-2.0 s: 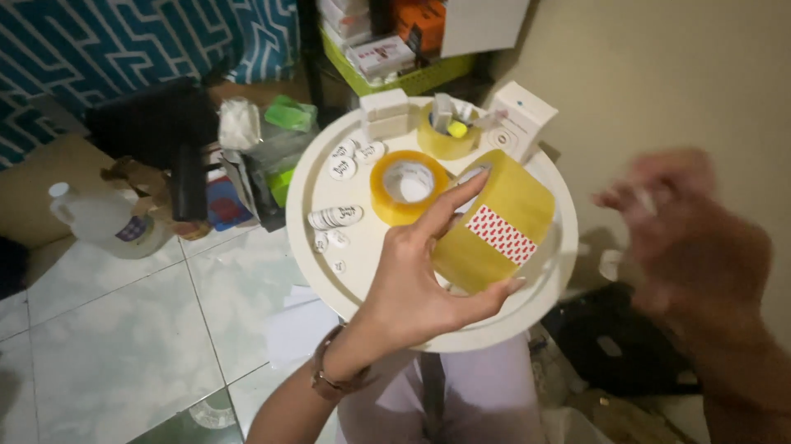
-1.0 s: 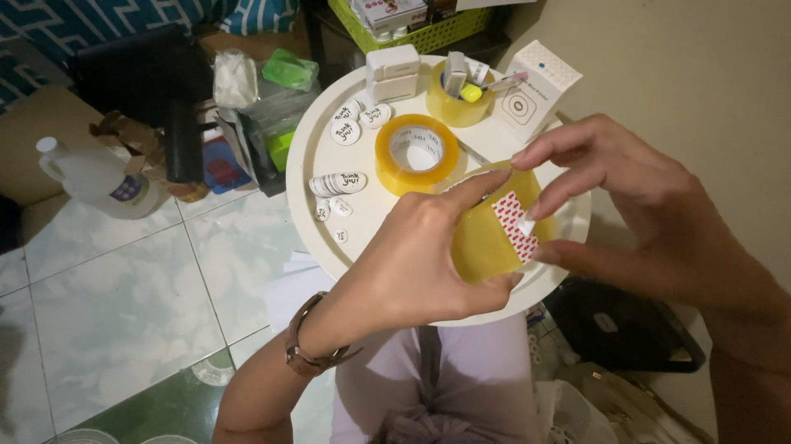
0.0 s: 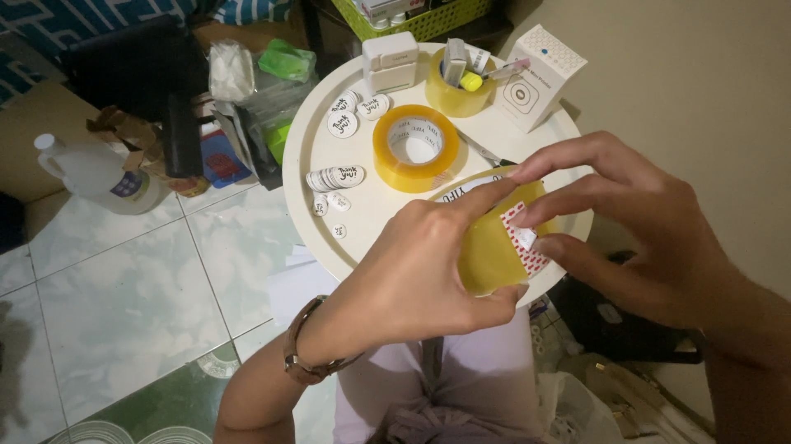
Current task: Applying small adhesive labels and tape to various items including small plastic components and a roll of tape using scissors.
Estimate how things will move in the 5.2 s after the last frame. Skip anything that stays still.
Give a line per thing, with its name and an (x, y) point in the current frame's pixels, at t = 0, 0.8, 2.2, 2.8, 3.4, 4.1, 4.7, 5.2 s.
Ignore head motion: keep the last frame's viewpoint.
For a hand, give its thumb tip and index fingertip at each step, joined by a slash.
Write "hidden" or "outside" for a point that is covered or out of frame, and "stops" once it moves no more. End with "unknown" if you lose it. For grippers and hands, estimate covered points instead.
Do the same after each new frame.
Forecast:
wide pale yellow tape roll with red-patterned tab: (497, 232) (516, 215) (549, 232) (544, 229) (516, 210) (486, 179) (474, 173) (469, 174)
small white adhesive piece: (525, 237) (523, 215) hidden (568, 221) (551, 211) hidden hidden hidden
left hand: (514, 288)/(529, 177) (569, 281)/(540, 171) (555, 249)/(561, 226) (556, 264)/(557, 203) (542, 254)/(534, 204) (508, 242)/(455, 187) (511, 235)/(466, 190) (508, 236)/(466, 196)
right hand: (538, 240)/(527, 221) (558, 244)/(541, 216) (569, 256)/(574, 239) (566, 254)/(591, 211) (560, 202)/(560, 193) (531, 220)/(551, 210) (517, 202)/(535, 198) (510, 203)/(530, 199)

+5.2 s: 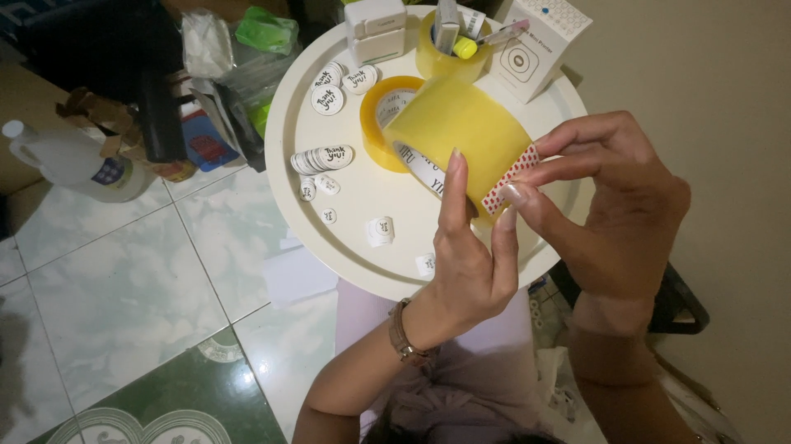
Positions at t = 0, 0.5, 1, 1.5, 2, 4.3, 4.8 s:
wide pale yellow tape roll with red-patterned tab: (460, 148) (453, 150) (446, 150) (457, 158) (466, 163) hidden hidden
small white adhesive piece: hidden hidden (497, 192) (502, 206) (510, 209) hidden hidden
left hand: (505, 215)/(457, 173) (498, 219)/(450, 180) (485, 225)/(428, 191) (490, 228)/(477, 223) (505, 241)/(436, 194) unknown
right hand: (506, 179)/(528, 174) (495, 188)/(527, 178) (483, 201)/(532, 154) (514, 189)/(548, 162) (528, 177)/(564, 155) unknown

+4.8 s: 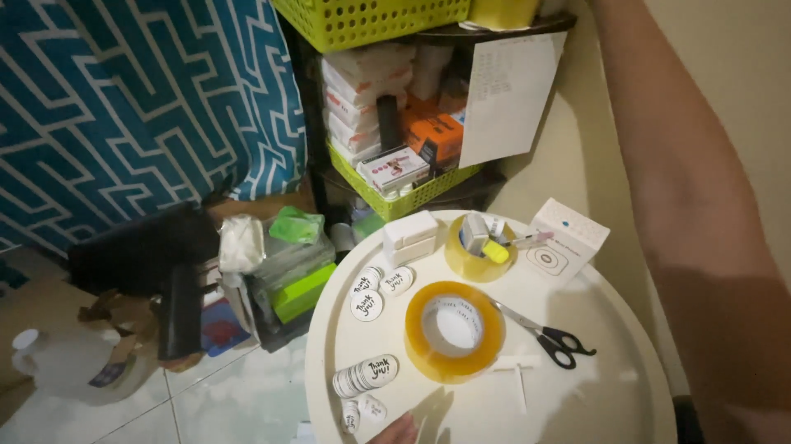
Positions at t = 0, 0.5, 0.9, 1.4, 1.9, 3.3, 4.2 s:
narrow white adhesive strip: (520, 387) (520, 387) (520, 387) (520, 387) (520, 387) (554, 389) (526, 438)

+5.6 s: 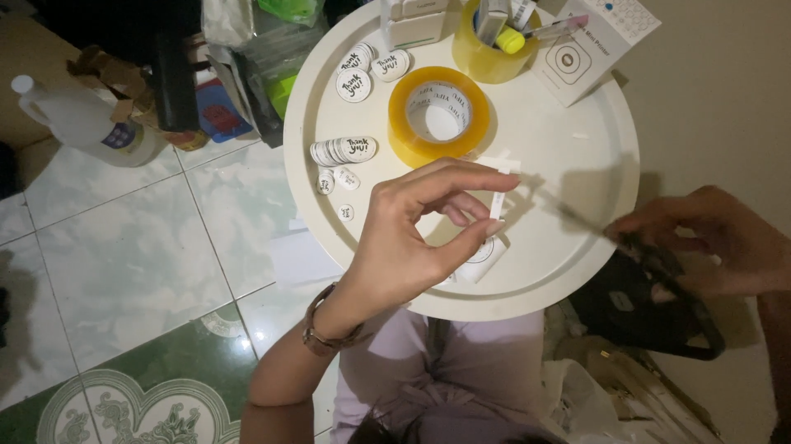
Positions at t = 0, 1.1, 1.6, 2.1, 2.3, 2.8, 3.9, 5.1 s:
black-handled scissors: (612, 234) (601, 239) (602, 240) (625, 218) (597, 174) (581, 148) (560, 127) (560, 127)
narrow white adhesive strip: (497, 205) (508, 208) (513, 210) (514, 196) (531, 201) hidden (575, 161) (536, 194)
left hand: (494, 222)/(511, 184) (499, 224)/(534, 187) (506, 225)/(539, 188) (511, 226)/(530, 179) (520, 226)/(550, 186) (551, 153)/(573, 121) (565, 194)/(586, 138) (541, 196)/(525, 203)
right hand: (650, 292)/(617, 233) (661, 278)/(601, 226) (662, 277)/(601, 224) (668, 250)/(642, 217) (613, 205)/(624, 191) (595, 176)/(604, 166) (574, 176)/(564, 185) (548, 197)/(547, 200)

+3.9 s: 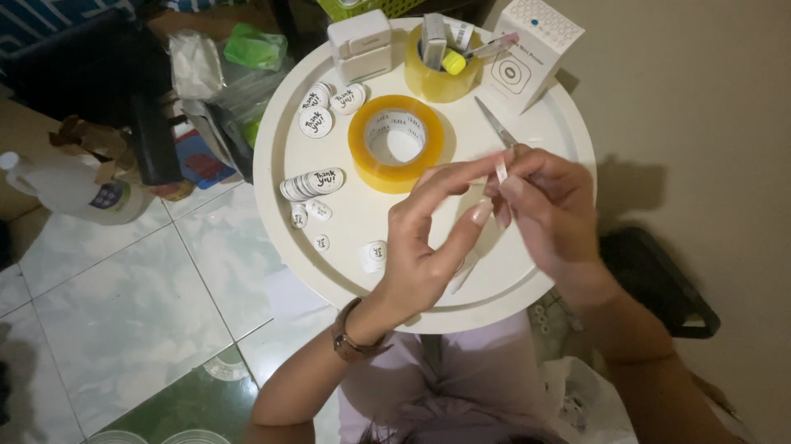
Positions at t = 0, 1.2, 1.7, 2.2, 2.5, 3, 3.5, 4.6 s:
narrow white adhesive strip: (502, 170) (466, 205) (466, 217) (460, 217) (460, 218) (459, 221) (457, 212) (453, 211)
left hand: (484, 203)/(492, 153) (463, 208)/(453, 216) (457, 218)/(445, 224) (451, 218)/(437, 224) stops
right hand: (507, 183)/(501, 192) (476, 207)/(477, 209) (479, 222)/(471, 213) (474, 221)/(464, 213) (472, 224)/(466, 219) (472, 227)/(464, 217) (464, 219)/(462, 215) (463, 214)/(462, 213)

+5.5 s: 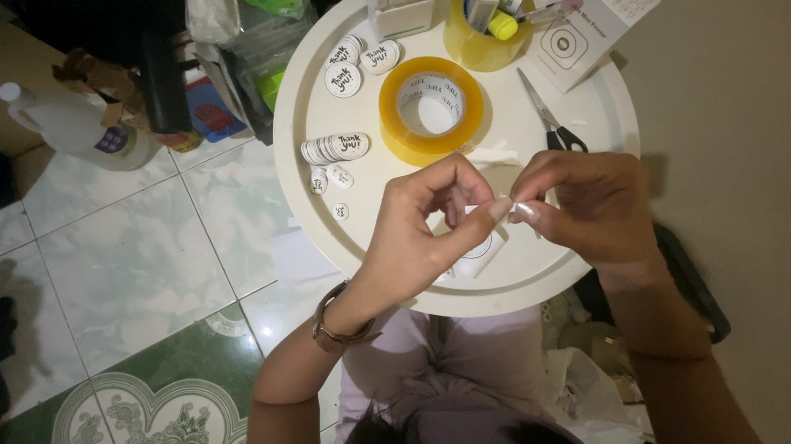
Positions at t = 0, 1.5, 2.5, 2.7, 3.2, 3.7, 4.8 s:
narrow white adhesive strip: (510, 201) (504, 189) (504, 170) (508, 163) (504, 156) (469, 158) (517, 105)
left hand: (506, 203)/(486, 215) (498, 195)/(495, 198) (489, 166)/(487, 156) (490, 153)/(487, 144) (481, 140)/(480, 131) (454, 144)/(467, 138) (536, 98)/(534, 84)
right hand: (515, 206)/(513, 204) (511, 188)/(514, 194) (521, 183)/(523, 182) (524, 178)/(529, 178) (535, 179)/(536, 180) (545, 135)/(540, 137) (514, 115)/(496, 132)

